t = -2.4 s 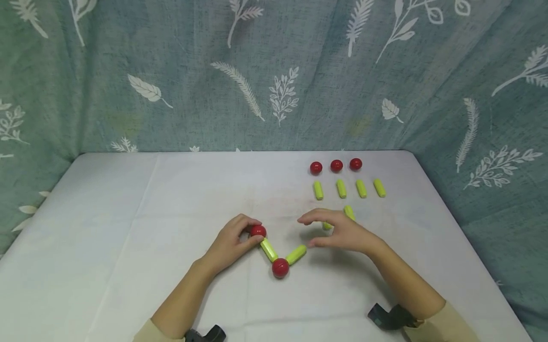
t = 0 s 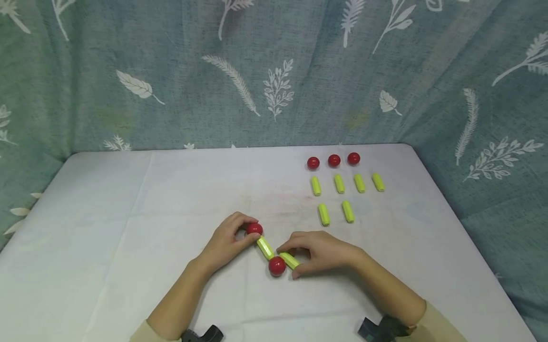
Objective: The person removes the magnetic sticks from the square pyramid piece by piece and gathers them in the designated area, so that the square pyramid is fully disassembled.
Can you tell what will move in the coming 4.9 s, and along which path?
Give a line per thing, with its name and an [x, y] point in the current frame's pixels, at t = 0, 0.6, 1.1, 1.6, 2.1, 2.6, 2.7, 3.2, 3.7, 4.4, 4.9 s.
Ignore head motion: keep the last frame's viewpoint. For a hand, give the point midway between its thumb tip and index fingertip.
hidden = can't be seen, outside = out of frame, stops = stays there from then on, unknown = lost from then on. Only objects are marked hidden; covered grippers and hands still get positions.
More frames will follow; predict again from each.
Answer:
lime green magnetic stick: [290, 261] [296, 255] [319, 236] [352, 218] [370, 209] stops
red magnetic ball: [277, 266] [276, 266] [277, 265] [277, 266] [277, 267] [278, 265] [278, 265] [283, 261] [287, 258] [290, 247] [289, 244]
red magnetic ball: [254, 231] [254, 231] [255, 231] [255, 230] [255, 231] [254, 231] [254, 231] [254, 232] [254, 234] [251, 240] [248, 241]
left hand: [249, 230] [249, 230] [249, 230] [249, 230] [249, 231] [249, 230] [248, 230] [248, 232] [251, 233] [251, 240] [250, 242]
right hand: [275, 265] [283, 260] [305, 240] [337, 221] [356, 210] [355, 209] [355, 209] [357, 209] [354, 210] [355, 206] [330, 209]

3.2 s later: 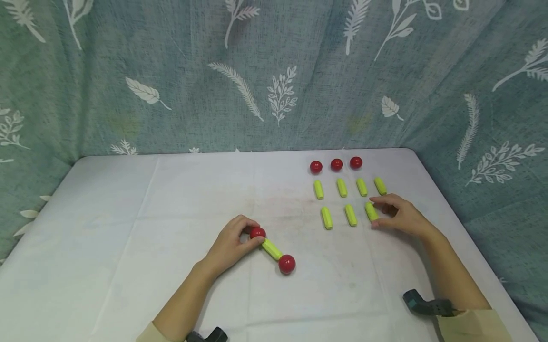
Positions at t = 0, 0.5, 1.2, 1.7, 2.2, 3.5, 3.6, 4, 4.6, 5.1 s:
lime green magnetic stick: [272, 249] [274, 249] [274, 246] [273, 245] [273, 244] [271, 240] [272, 239] stops
red magnetic ball: [287, 263] [292, 261] [294, 250] [293, 247] [292, 243] [293, 231] [294, 227] [303, 216] [352, 187] [372, 165]
right hand: [360, 212] [356, 213] [358, 209] [334, 212] [300, 225] [274, 233] [275, 229] [288, 217] [339, 185] [360, 163]

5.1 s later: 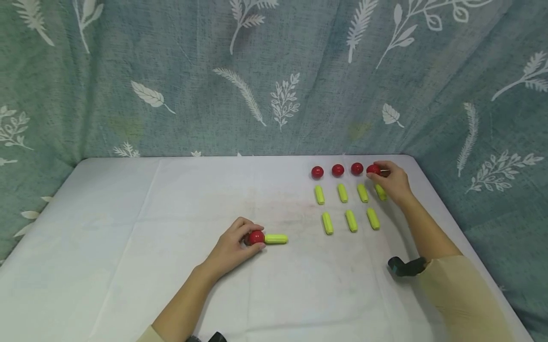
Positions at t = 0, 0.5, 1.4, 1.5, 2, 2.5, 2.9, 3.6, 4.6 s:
right hand: [361, 168] [362, 164] [364, 166] [365, 166] [374, 171] [359, 182] [329, 192] [285, 217] [263, 245]

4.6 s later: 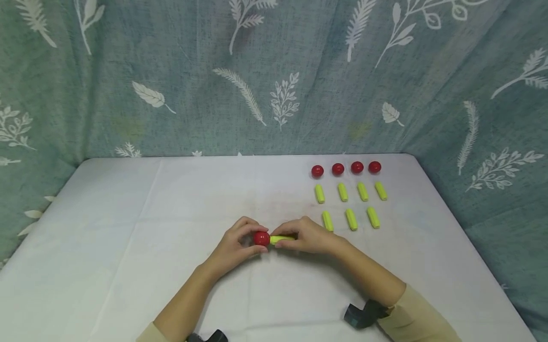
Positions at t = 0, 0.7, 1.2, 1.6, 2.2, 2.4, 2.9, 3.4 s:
lime green magnetic stick: [282, 240] [287, 245] [298, 245] [323, 242] [371, 228] [384, 220] [398, 213] [393, 217]
red magnetic ball: [261, 238] [258, 232] [257, 233] [257, 232] [268, 217] [274, 209] [288, 187] [293, 174]
left hand: [256, 242] [254, 234] [253, 234] [252, 233] [262, 218] [267, 210] [280, 185] [285, 172]
right hand: [263, 243] [269, 246] [282, 249] [307, 246] [355, 230] [367, 222] [381, 213] [376, 217]

